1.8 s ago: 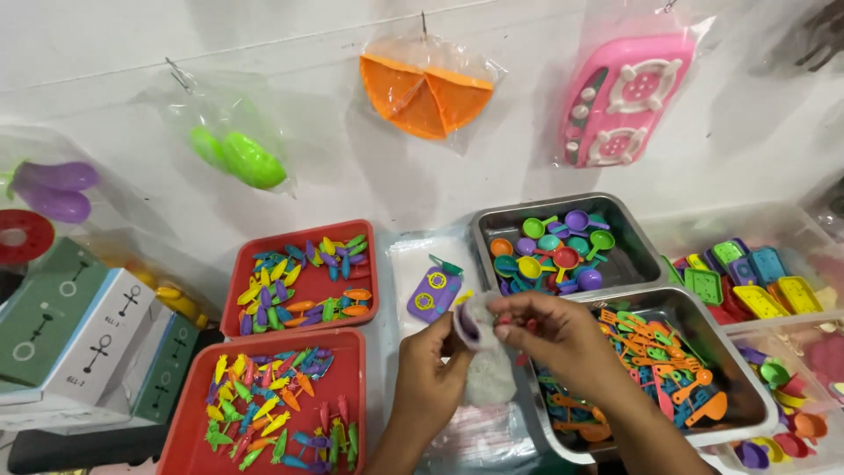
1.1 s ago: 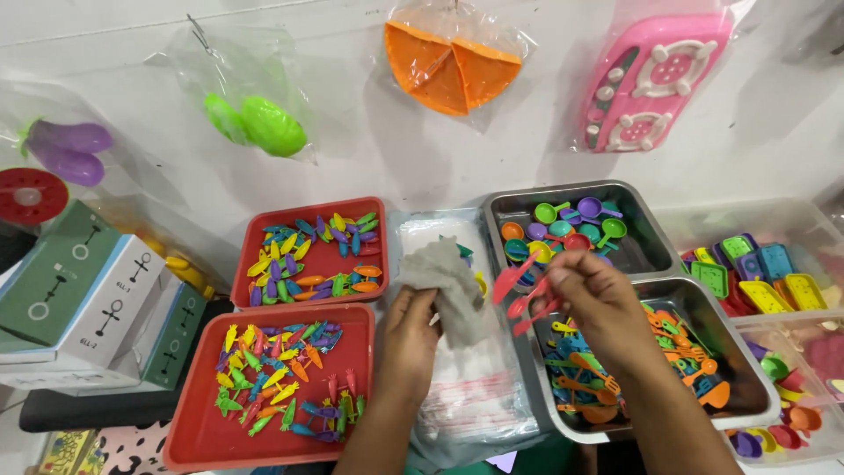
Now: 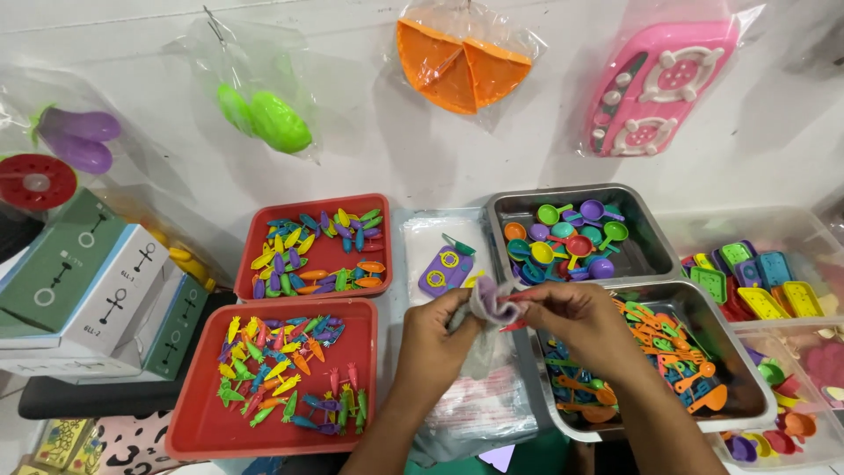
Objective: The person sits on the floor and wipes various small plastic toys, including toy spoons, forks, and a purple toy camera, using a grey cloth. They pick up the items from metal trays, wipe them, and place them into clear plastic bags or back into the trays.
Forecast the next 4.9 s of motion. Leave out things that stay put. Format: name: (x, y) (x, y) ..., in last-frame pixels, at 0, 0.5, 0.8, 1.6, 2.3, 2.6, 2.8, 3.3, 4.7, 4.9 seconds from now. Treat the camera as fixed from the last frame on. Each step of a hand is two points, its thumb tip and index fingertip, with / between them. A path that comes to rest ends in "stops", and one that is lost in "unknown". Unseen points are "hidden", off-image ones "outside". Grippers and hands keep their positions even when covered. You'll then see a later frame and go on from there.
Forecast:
grey cloth: (488, 321) (488, 328) (488, 325) (484, 314) (485, 307) (501, 313) (488, 304) (496, 328) (502, 330) (501, 334)
red toy cutlery set: (516, 314) (516, 324) (521, 304) (529, 260) (505, 272) (525, 275) (511, 268) (531, 289) (540, 333) (544, 341)
left hand: (482, 320)/(487, 298) (499, 322)/(483, 323) (483, 310)/(494, 317) (447, 298)/(480, 288) (470, 293)/(480, 293) (477, 295)/(493, 300) (473, 290)/(482, 298) (497, 329)/(497, 299) (501, 328)/(493, 301) (502, 328)/(497, 307)
right hand: (523, 313)/(513, 301) (519, 321)/(513, 319) (531, 309)/(522, 302) (555, 275)/(550, 265) (507, 336)/(493, 289) (510, 330)/(508, 276) (510, 333)/(502, 271) (540, 303)/(524, 259) (533, 316)/(523, 293) (535, 312)/(526, 296)

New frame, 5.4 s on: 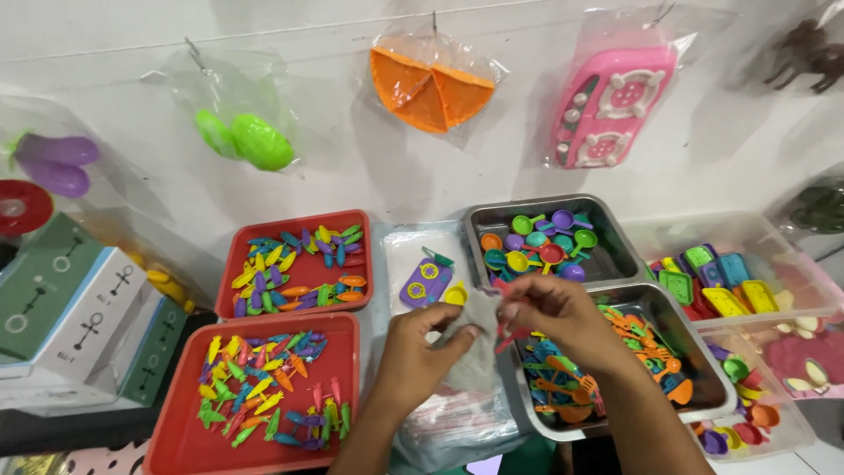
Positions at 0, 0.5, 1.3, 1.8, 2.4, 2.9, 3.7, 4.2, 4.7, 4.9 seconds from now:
grey cloth: (475, 339) (462, 305) (470, 328) (407, 286) (466, 297) (476, 316) (477, 338) (494, 339) (510, 311) (517, 286)
red toy cutlery set: (504, 317) (513, 282) (499, 298) (490, 277) (458, 311) (431, 340) stops
left hand: (474, 336)/(463, 315) (434, 300)/(450, 289) (470, 310)/(453, 320) (360, 283)/(393, 261) (459, 310)/(458, 291) (455, 312)/(458, 301) (465, 318)/(460, 306) (464, 352)/(457, 344) (388, 306)/(391, 293) (330, 259)/(334, 254)
right hand: (513, 314)/(503, 299) (527, 286)/(528, 275) (498, 309)/(492, 298) (512, 287)/(508, 281) (490, 314)/(477, 297) (495, 319)/(488, 304) (506, 329)/(511, 319) (524, 315)/(520, 297) (529, 299)/(525, 295) (542, 268)/(531, 264)

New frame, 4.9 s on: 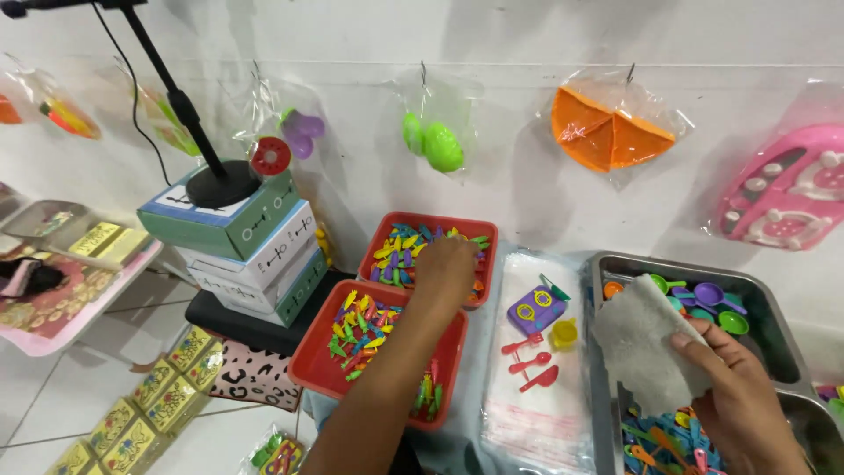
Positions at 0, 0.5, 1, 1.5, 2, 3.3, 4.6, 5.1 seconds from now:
grey cloth: (646, 348) (664, 346) (594, 321) (625, 345) (617, 369) (668, 335) (624, 360) (622, 372)
small green toy vegetable: (481, 243) (479, 225) (568, 320) (611, 330) hidden (599, 331) hidden hidden
left hand: (469, 262)/(473, 259) (490, 232)/(482, 231) (586, 338)/(593, 321) (599, 367)/(607, 325) (599, 368)/(612, 340) (577, 338)/(576, 317) (571, 358)/(588, 329) (582, 358)/(599, 328)
right hand: (683, 339)/(670, 332) (701, 341)/(683, 327) (665, 341)/(618, 333) (631, 353)/(625, 338) (623, 350)/(610, 356) (712, 329)/(669, 315) (633, 350)/(618, 357) (636, 354)/(622, 376)

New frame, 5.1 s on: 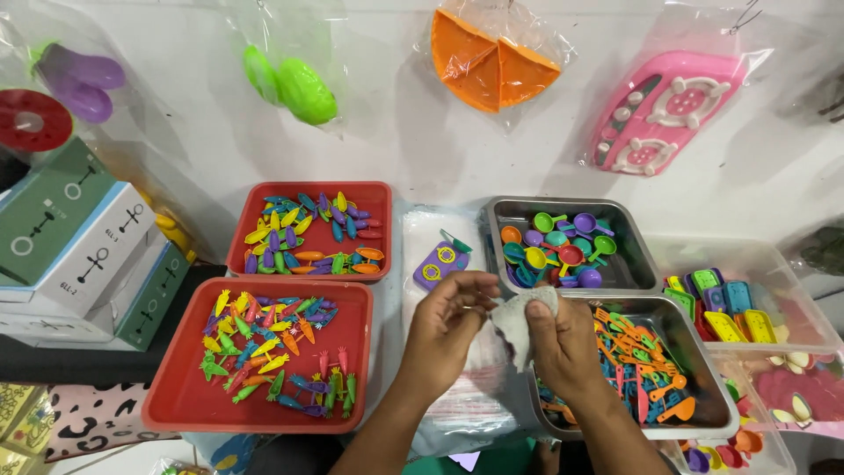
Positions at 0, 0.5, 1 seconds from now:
grey cloth: (522, 323) (517, 324) (572, 280)
left hand: (484, 318)/(496, 284) (498, 315)/(511, 295) (470, 301)/(478, 276)
right hand: (533, 304)/(522, 327) (528, 301)/(509, 317) (627, 251)/(562, 247)

